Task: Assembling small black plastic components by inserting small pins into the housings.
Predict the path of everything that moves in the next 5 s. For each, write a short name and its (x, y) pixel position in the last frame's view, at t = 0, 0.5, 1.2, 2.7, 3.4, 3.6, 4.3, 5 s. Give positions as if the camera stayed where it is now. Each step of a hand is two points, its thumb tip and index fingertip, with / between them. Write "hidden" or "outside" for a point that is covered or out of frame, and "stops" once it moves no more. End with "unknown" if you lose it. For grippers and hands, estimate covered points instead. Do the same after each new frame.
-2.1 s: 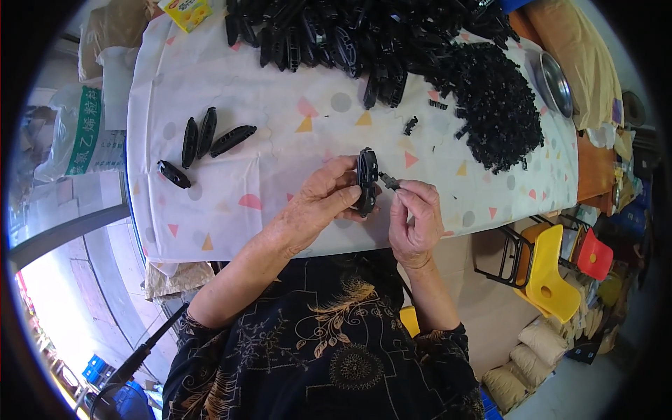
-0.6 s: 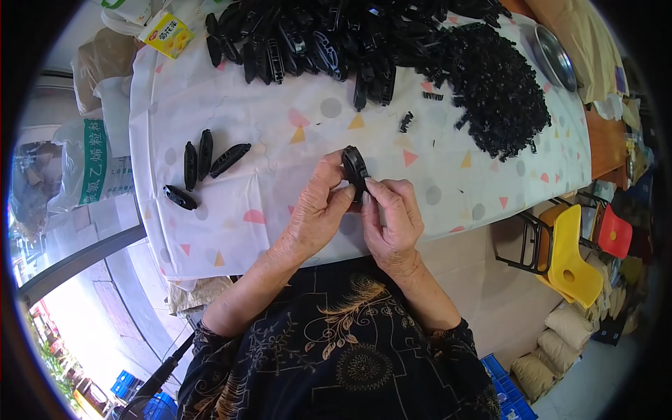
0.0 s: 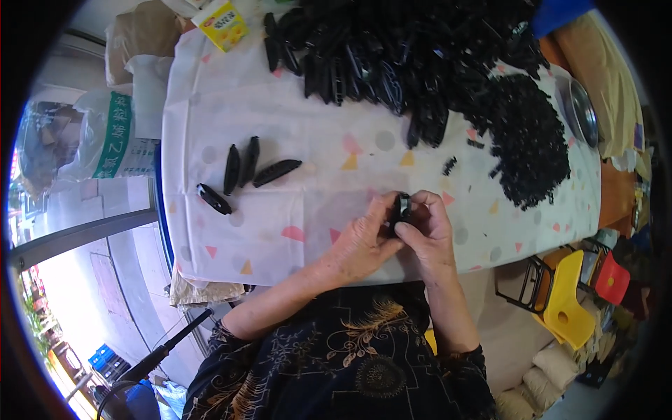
black oval plastic housing: (399, 214) (387, 217) (267, 161) stops
black oval plastic housing: hidden hidden hidden (393, 190) (398, 200) (385, 196) (276, 113) (276, 113)
black oval plastic housing: hidden hidden hidden (340, 128) (340, 128) (340, 128) (329, 117) (426, 226)
small black pin insert: (449, 166) (449, 166) (444, 165) (408, 210) hidden hidden hidden hidden
small black pin insert: (476, 144) (476, 144) (476, 144) (476, 144) (476, 144) (476, 144) (473, 162) (465, 238)
left hand: (397, 240)/(398, 193) (386, 238)/(394, 193) (316, 87)/(308, 63) (385, 222)/(384, 194) (393, 224)/(397, 176) (384, 216)/(392, 174) (339, 145)/(334, 131) (418, 225)/(423, 213)
right hand: (398, 225)/(410, 199) (387, 228)/(393, 205) (446, 172)/(454, 171) (408, 213)/(408, 213) (395, 211)/(400, 191) (387, 207)/(390, 189) (474, 169)/(479, 162) (461, 243)/(471, 250)

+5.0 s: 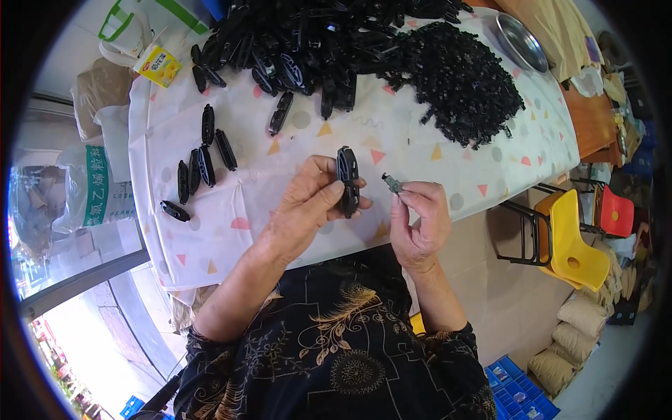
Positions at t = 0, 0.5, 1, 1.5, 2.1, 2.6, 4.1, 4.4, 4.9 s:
black oval plastic housing: (348, 182) (373, 186) (348, 175) (344, 171) (272, 195) hidden (178, 184) stops
black oval plastic housing: (280, 112) (280, 112) (280, 112) (280, 112) (280, 112) (283, 107) (348, 186) (345, 188) (338, 182)
small black pin insert: hidden hidden hidden hidden hidden (423, 119) (357, 197) hidden hidden
left hand: (338, 182)/(343, 171) (364, 192)/(366, 180) (347, 186)/(349, 173) (358, 199)/(351, 149) (285, 198)/(285, 174) (280, 120)/(273, 108) (347, 214)/(343, 171) (346, 209)/(340, 171) (347, 207)/(338, 170)
right hand: (397, 193)/(405, 194) (384, 194)/(396, 198) (363, 185)/(373, 179) (350, 183)/(352, 160) (385, 173)/(388, 158) (426, 124)/(434, 122) (360, 203)/(364, 203) (355, 206)/(361, 200) (351, 197)/(356, 195)

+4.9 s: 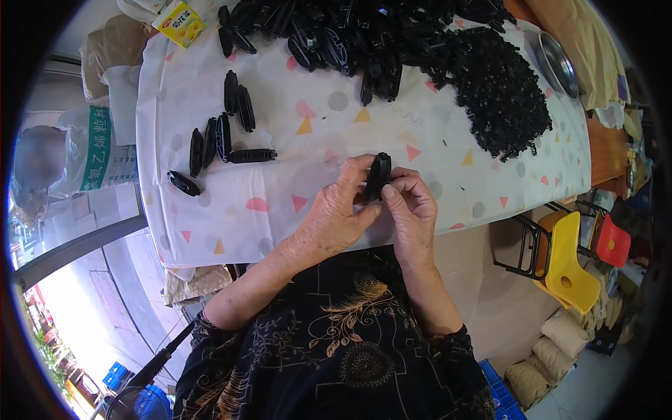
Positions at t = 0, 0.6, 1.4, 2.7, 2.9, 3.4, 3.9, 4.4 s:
black oval plastic housing: (378, 177) (363, 162) hidden (173, 110) stops
black oval plastic housing: hidden hidden hidden (319, 157) (328, 168) (350, 175) (354, 183) (352, 185)
small black pin insert: hidden hidden hidden hidden (436, 87) (391, 149) (365, 194) hidden
small black pin insert: hidden hidden (481, 128) (445, 128) stops
left hand: (375, 201)/(371, 161) (369, 185)/(376, 138) (196, 82)/(191, 67) (305, 157)/(307, 149) (317, 169)/(318, 159) (337, 173)/(342, 164) (344, 180)/(351, 171) (347, 189)/(350, 179)
right hand: (382, 192)/(387, 191) (375, 173)/(379, 153) (479, 131)/(481, 123) (448, 93)/(448, 89) (447, 95)/(446, 89) (396, 157)/(397, 150) (376, 196)/(375, 190) (366, 193)/(364, 167)

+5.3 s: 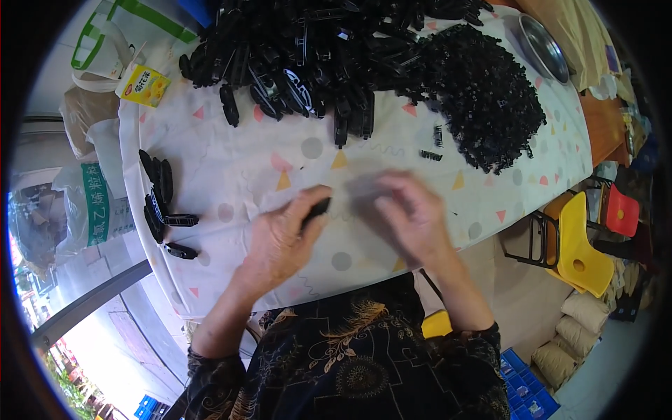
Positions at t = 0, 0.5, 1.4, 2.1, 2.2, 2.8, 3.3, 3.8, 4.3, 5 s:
black oval plastic housing: (316, 211) (266, 193) stops
black oval plastic housing: (341, 124) (339, 119) (358, 222) (365, 213) (363, 211) (359, 200) (364, 198) (370, 236) (346, 191) (346, 191)
black oval plastic housing: hidden hidden (378, 115) (378, 115) (378, 115) (378, 115) (378, 115) (378, 115) (390, 116) (397, 149)
small black pin insert: (430, 155) (426, 165) (387, 227) (377, 216) (377, 216) hidden hidden hidden hidden hidden
small black pin insert: (438, 136) (438, 136) (438, 136) (438, 136) (438, 136) (438, 136) (438, 136) (440, 135) (429, 156) (429, 198)
left hand: (318, 222)/(323, 195) (337, 135)/(322, 121) (371, 244)/(357, 210) (366, 228)/(362, 193) (362, 222)/(361, 195) (361, 214)/(356, 193) (369, 224)/(361, 174) (355, 239)/(372, 218) (364, 117)/(390, 110) (400, 149)/(401, 137)
right hand: (385, 203)/(385, 183) (433, 173)/(437, 167) (399, 235)/(401, 239) (380, 226)/(383, 226) (378, 225)/(380, 225) (375, 213)/(381, 188) (367, 209)/(366, 185) (445, 160)/(441, 146) (431, 163)/(435, 151) (432, 207)/(433, 203)

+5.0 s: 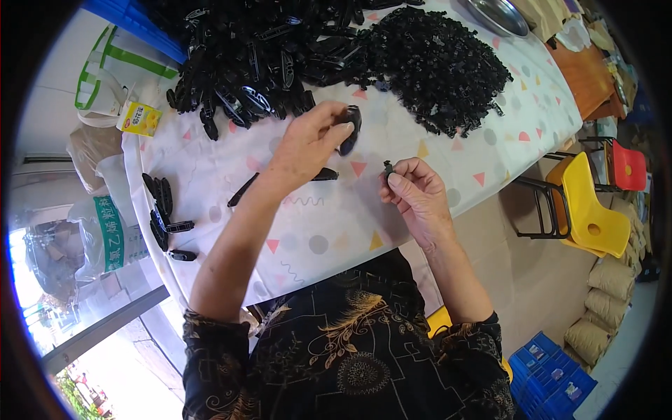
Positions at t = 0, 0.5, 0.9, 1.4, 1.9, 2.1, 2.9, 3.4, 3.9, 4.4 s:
black oval plastic housing: (349, 130) (352, 172) (354, 182) (356, 192) (342, 173) (341, 170) (296, 177) stops
black oval plastic housing: hidden (312, 112) (312, 112) (312, 112) (312, 112) (312, 112) (313, 127) (313, 135) (340, 143) (347, 157)
small black pin insert: (388, 169) (373, 181) (368, 193) hidden hidden hidden hidden hidden hidden hidden
small black pin insert: hidden hidden hidden hidden hidden hidden hidden (375, 120) (366, 158) (358, 166)
left hand: (350, 129)/(352, 120) (346, 167)/(359, 158) (347, 176)/(361, 164) (355, 193)/(364, 175) (351, 199)/(344, 146) (348, 192)/(348, 148) (310, 123)/(319, 116) (296, 129)/(302, 125) (331, 155)/(333, 132) (341, 170)/(344, 140)
right hand: (393, 176)/(395, 174) (377, 188)/(379, 181) (380, 196)/(384, 192) (370, 200)/(369, 185) (346, 186)/(345, 156) (346, 181)/(345, 156) (389, 93)/(384, 86) (377, 124)/(379, 122) (371, 158)/(371, 158) (364, 161)/(364, 164)

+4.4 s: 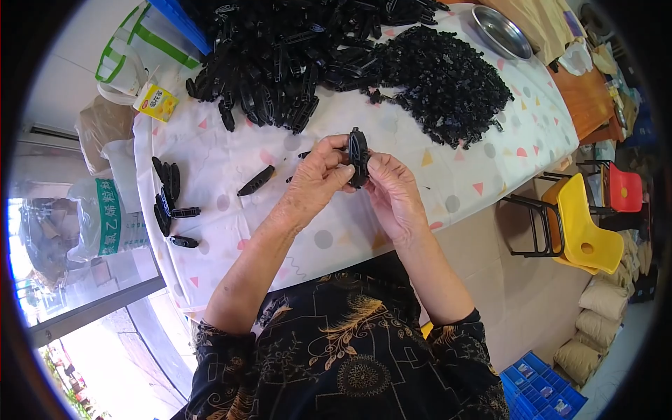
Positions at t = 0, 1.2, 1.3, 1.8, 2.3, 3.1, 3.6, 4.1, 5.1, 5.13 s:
black oval plastic housing: (357, 157) hidden hidden (274, 147) stops
black oval plastic housing: hidden hidden hidden (301, 103) (359, 154) (383, 178) (365, 172) (351, 165) hidden hidden
small black pin insert: hidden (388, 99) (386, 99) (379, 146) (394, 177) (395, 181) (376, 180) hidden hidden hidden
left hand: (350, 169)/(355, 142) (312, 136)/(303, 127) (307, 128)/(300, 119) (306, 132)/(316, 124) (354, 155)/(358, 136) (379, 185)/(380, 153) (361, 178)/(364, 148) (350, 177)/(350, 148) (348, 191)/(355, 163) (339, 184)/(345, 161)
right hand: (373, 162)/(373, 165) (399, 106)/(398, 96) (399, 104)/(398, 97) (394, 156)/(395, 152) (402, 192)/(408, 191) (392, 191)/(401, 188) (375, 186)/(379, 176) (360, 182)/(359, 166) (366, 184)/(367, 160) (361, 184)/(363, 156)

